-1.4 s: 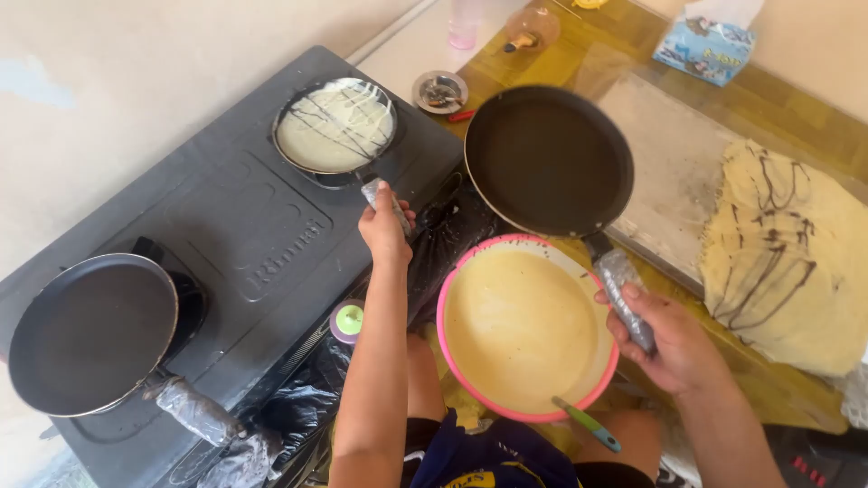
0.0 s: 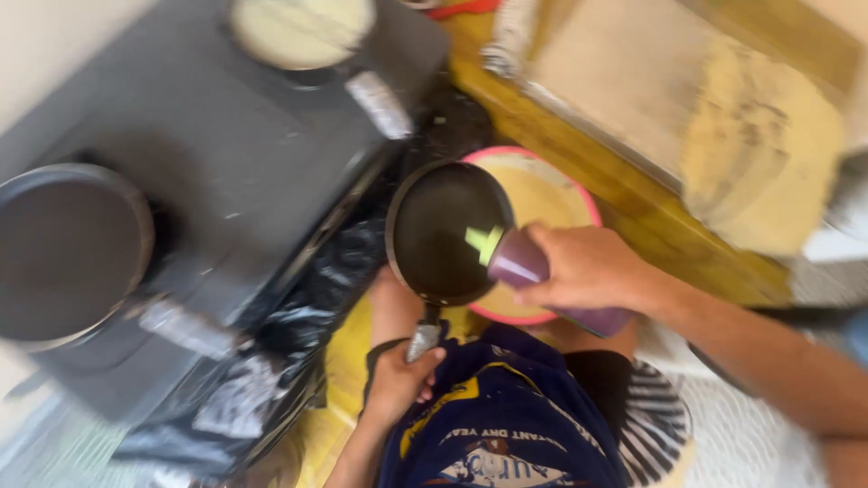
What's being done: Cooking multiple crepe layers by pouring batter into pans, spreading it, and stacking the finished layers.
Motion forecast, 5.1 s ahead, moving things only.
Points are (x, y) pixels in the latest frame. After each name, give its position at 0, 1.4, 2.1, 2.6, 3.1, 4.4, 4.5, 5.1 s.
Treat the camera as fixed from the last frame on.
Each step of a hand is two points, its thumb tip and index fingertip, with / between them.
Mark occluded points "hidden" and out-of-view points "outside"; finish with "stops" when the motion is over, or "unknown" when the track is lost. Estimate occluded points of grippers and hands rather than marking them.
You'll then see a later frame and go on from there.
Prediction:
black frying pan with wrapped handle: (449, 233) (104, 126) (481, 206) (498, 197) (526, 201) (546, 228) (544, 229) (568, 220)
purple squeeze bottle with green cap: (540, 271) (371, 230) (352, 233) stops
metal ladle with green handle: (565, 305) (565, 305) (570, 290) (630, 263) (617, 235) (610, 219) (602, 225) (660, 208)
left hand: (440, 351)/(432, 366) (300, 309)/(295, 316) (449, 314)/(435, 332) (456, 281)/(422, 290) (488, 265)/(473, 285) (510, 261)/(493, 285) (509, 270)/(491, 290) (513, 306)/(506, 320)
right hand: (515, 304)/(528, 249) (350, 253)/(370, 206) (575, 310)/(583, 315) (683, 295)/(676, 289) (682, 287)/(668, 260) (661, 275)/(654, 248) (647, 278)/(641, 252) (714, 277)/(712, 243)

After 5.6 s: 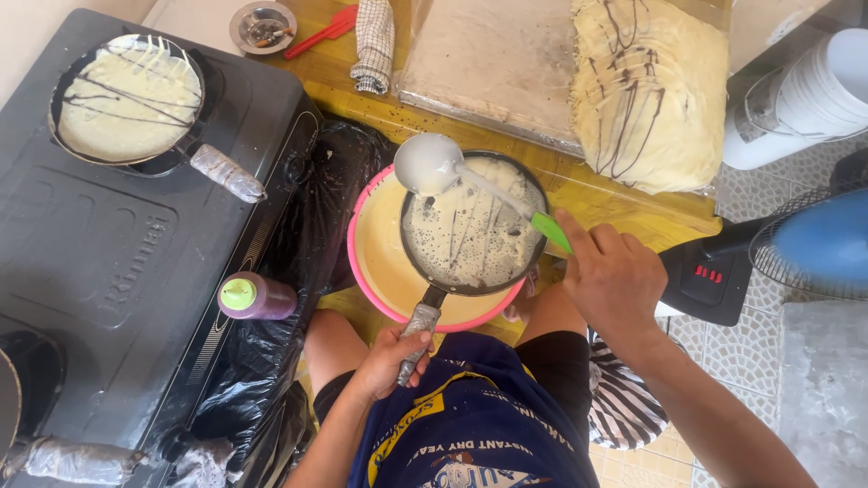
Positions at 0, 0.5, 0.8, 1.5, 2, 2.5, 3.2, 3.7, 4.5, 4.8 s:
black frying pan with wrapped handle: (473, 224) (467, 222) (403, 231) (393, 224) (387, 216) (385, 200) (389, 217) (337, 201) outside outside
metal ladle with green handle: (499, 194) (514, 194) (529, 215) (513, 230) (517, 223) (515, 242) (473, 273) (448, 291) (491, 305) (493, 308)
left hand: (430, 331)/(431, 345) (418, 326)/(413, 339) (378, 331)/(372, 347) (385, 322)/(382, 337) (379, 316)/(372, 334) (387, 316)/(390, 324) (398, 337)/(403, 347) (371, 369)/(364, 374) outside outside
right hand: (582, 247)/(562, 218) (589, 252)/(578, 226) (564, 258)/(575, 233) (558, 280)/(566, 259) (552, 277)/(566, 257) (538, 283)/(540, 260) (448, 256)/(448, 259) (479, 319)/(470, 303) (474, 300)/(518, 329) (457, 289)/(489, 272)

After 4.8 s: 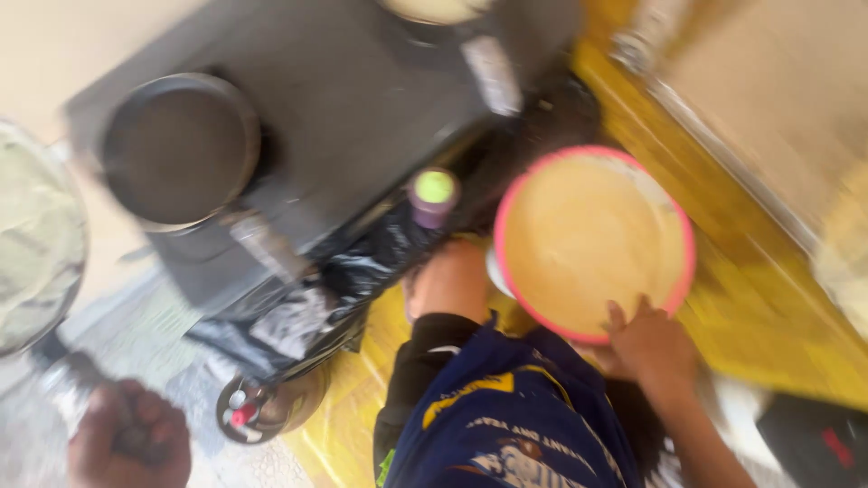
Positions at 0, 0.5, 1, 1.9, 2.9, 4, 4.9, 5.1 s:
black frying pan with wrapped handle: (27, 237) outside (166, 160) hidden (267, 171) stops
black frying pan with wrapped handle: (180, 150) (190, 146) (370, 33) (191, 191) (597, 267) (276, 156) (472, 220) (468, 213)
purple squeeze bottle with green cap: (433, 198) (433, 198) (433, 198) (433, 198) (695, 337) (444, 211) stops
metal ladle with green handle: (623, 338) (622, 343) (622, 343) (622, 343) (622, 343) (622, 343) (563, 242) (552, 280)
left hand: (113, 394)/(130, 393) (136, 382)/(142, 386) (244, 253)/(262, 265) (325, 368)/(321, 360) (534, 360)/(515, 370) (349, 361)/(358, 369) (454, 375)/(444, 401) (450, 367)/(446, 385)
right hand: (612, 303)/(645, 305) (236, 239)/(246, 251) (441, 214)/(426, 228) (426, 233)/(479, 192) (656, 349)/(683, 349) (538, 281)/(572, 258) (572, 271)/(575, 262) (568, 308)/(566, 307)

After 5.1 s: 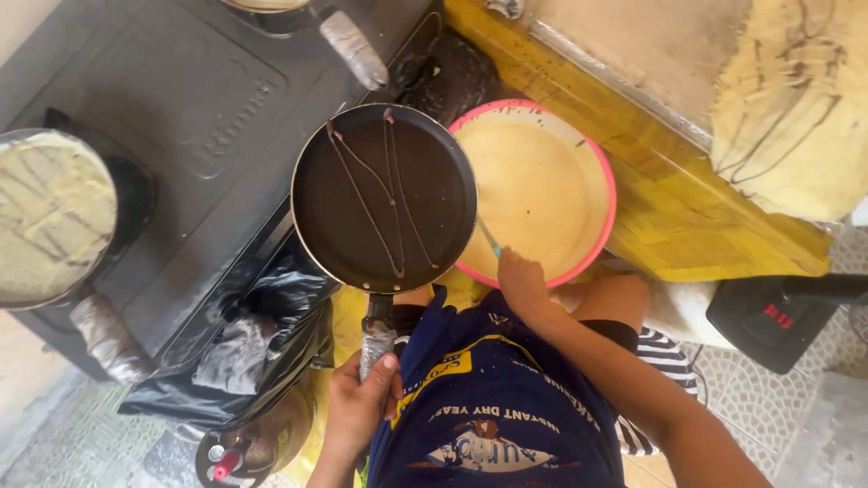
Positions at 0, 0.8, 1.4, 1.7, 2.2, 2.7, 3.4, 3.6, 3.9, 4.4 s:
black frying pan with wrapped handle: (384, 198) (399, 198) (398, 195) (406, 195) (413, 202) (402, 203) (412, 209) (422, 205) (447, 203) (487, 174)
metal ladle with green handle: (491, 241) (523, 225) (561, 189) (574, 229) (535, 276) (533, 199) (503, 240) (545, 256) (562, 245) (626, 230)
left hand: (392, 355)/(394, 374) (399, 353)/(402, 374) (400, 353)/(403, 374) (406, 354)/(408, 372) (408, 354)/(411, 371) (399, 355)/(403, 372) (407, 349)/(414, 343) (414, 339)/(417, 338) (422, 316)/(412, 346) (440, 260)/(413, 268)
right hand: (512, 264)/(510, 264) (544, 246)/(543, 247) (572, 223)/(577, 221) (570, 285)/(583, 279) (555, 299)/(552, 308) (542, 226)/(541, 228) (537, 264)/(531, 264) (552, 291)/(571, 283) (595, 263)/(593, 263) (669, 261)/(677, 248)

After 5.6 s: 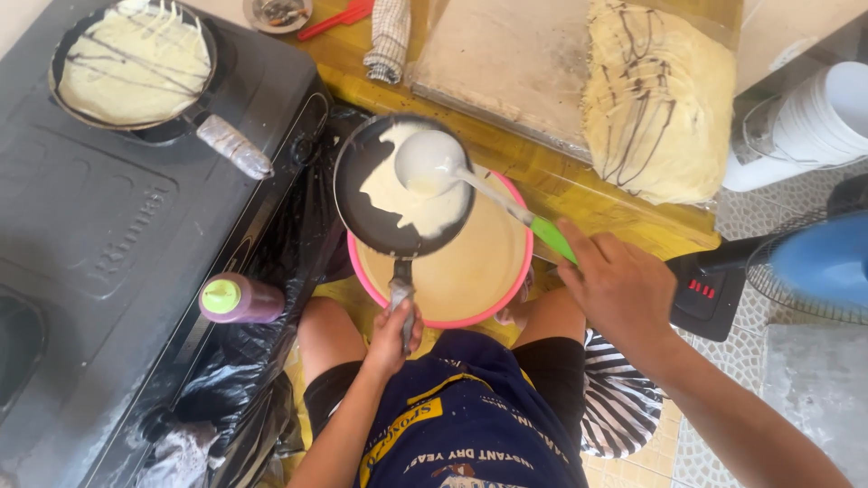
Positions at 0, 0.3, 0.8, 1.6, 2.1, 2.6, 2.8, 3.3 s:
black frying pan with wrapped handle: (403, 184) (438, 174) (456, 229) (472, 221) (483, 229) (421, 221) (439, 222) (425, 217)
metal ladle with green handle: (499, 199) (489, 224) (497, 219) (530, 217) (526, 198) (513, 270) (511, 282) (499, 298)
left hand: (407, 299)/(417, 313) (415, 275)/(427, 297) (417, 296)/(408, 322) (421, 321)/(422, 342) (423, 326)/(422, 350) (378, 308)/(344, 319) (386, 305)/(349, 316) (382, 300)/(347, 315)
right hand: (562, 258)/(565, 231) (554, 280)/(555, 253) (543, 266)/(549, 239) (596, 281)/(603, 255) (581, 256)/(585, 230) (548, 297)/(548, 278) (544, 306)/(542, 298) (489, 309)/(502, 303)

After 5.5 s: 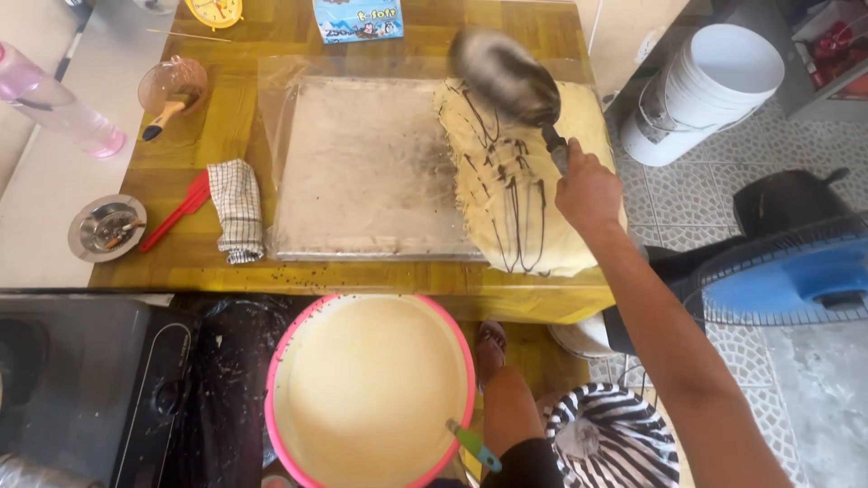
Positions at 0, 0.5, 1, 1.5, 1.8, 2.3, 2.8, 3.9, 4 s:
black frying pan with wrapped handle: (505, 77) (458, 71) outside outside outside outside outside (311, 430) (313, 429)
metal ladle with green handle: (461, 434) (461, 434) (461, 434) (461, 434) (461, 434) (461, 434) (461, 434) (473, 377) (464, 390)
right hand: (561, 183)/(572, 146) (513, 200)/(525, 187) outside outside outside outside outside (524, 409)/(518, 390) (526, 424)/(511, 395)

